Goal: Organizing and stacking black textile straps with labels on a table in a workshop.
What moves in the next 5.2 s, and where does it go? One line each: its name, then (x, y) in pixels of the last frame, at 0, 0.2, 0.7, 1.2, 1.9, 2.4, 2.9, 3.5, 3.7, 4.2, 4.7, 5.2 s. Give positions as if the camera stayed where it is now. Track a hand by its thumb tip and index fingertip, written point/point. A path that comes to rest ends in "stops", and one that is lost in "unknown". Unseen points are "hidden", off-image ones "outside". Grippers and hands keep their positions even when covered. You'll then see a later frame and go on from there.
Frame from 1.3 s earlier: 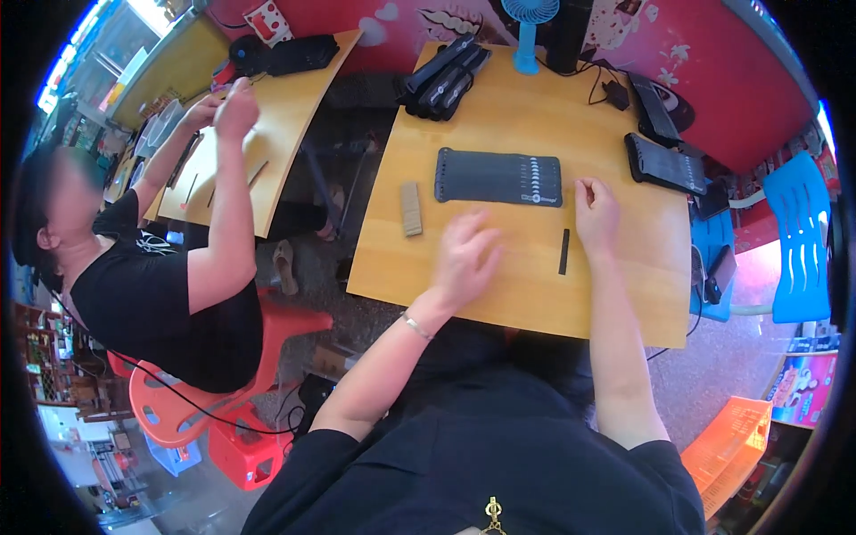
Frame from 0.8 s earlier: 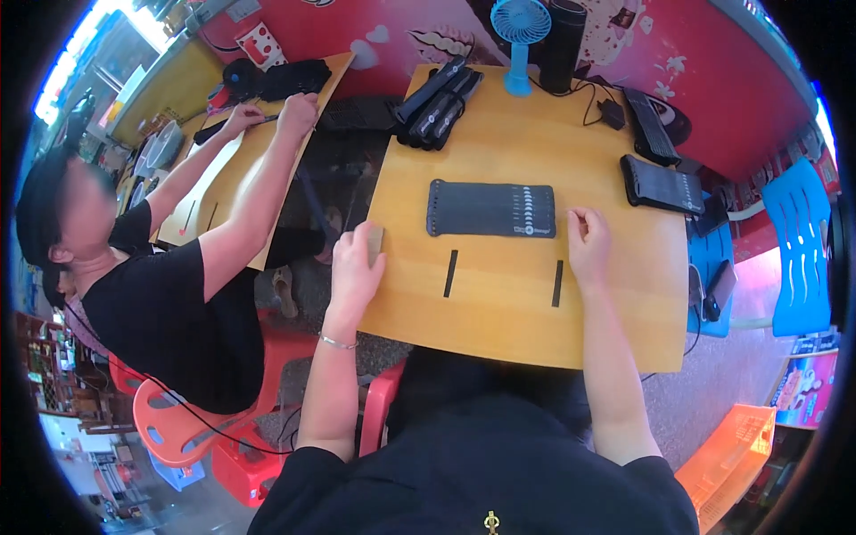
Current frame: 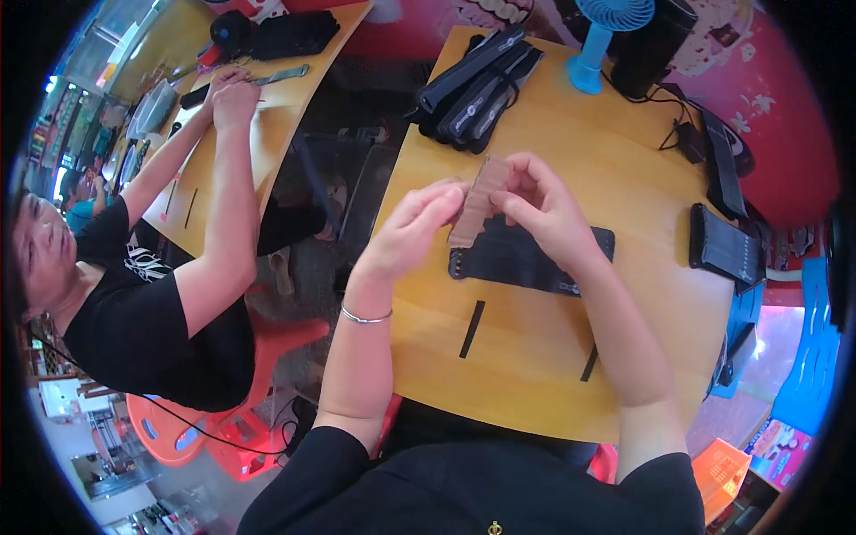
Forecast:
brown cardboard strip: (479, 202) (480, 208) (475, 232) (468, 240) (466, 243) (466, 242) (464, 241) (475, 232) (495, 215) (553, 235) (537, 250) (536, 250)
left hand: (473, 199)/(486, 191) (463, 201)/(477, 191) (455, 204)/(457, 177) (463, 255)/(470, 188) (460, 260)/(476, 190) (461, 259)/(472, 171) (461, 260)/(473, 180) (466, 272)/(475, 189) (466, 273)/(478, 192) (502, 238)/(505, 212) (513, 308)/(529, 277) (510, 305)/(522, 273)
right hand: (499, 193)/(502, 174) (497, 203)/(500, 184) (490, 225)/(482, 189) (483, 230)/(474, 198) (483, 232)/(474, 203) (483, 234)/(482, 202) (480, 235)/(481, 204) (484, 225)/(484, 192) (503, 194)/(506, 166) (563, 215)/(568, 190) (547, 254)/(556, 222) (540, 270)/(552, 227)

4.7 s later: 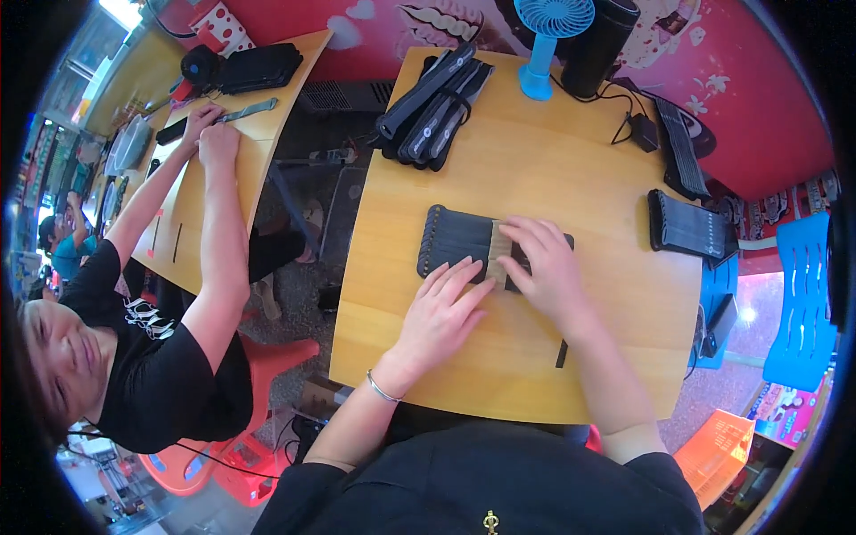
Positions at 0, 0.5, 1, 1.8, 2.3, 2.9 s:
brown cardboard strip: (499, 254) (498, 254) (499, 253) (499, 250) (498, 255) (652, 165)
row of black straps with white logos: (492, 250) (492, 250) (492, 250) (492, 250) (492, 250) (535, 289)
left hand: (484, 309)/(494, 279) (480, 306)/(488, 277) (479, 301)/(488, 274) (480, 300)/(488, 275) (432, 241)/(425, 212) (486, 285)/(477, 246)

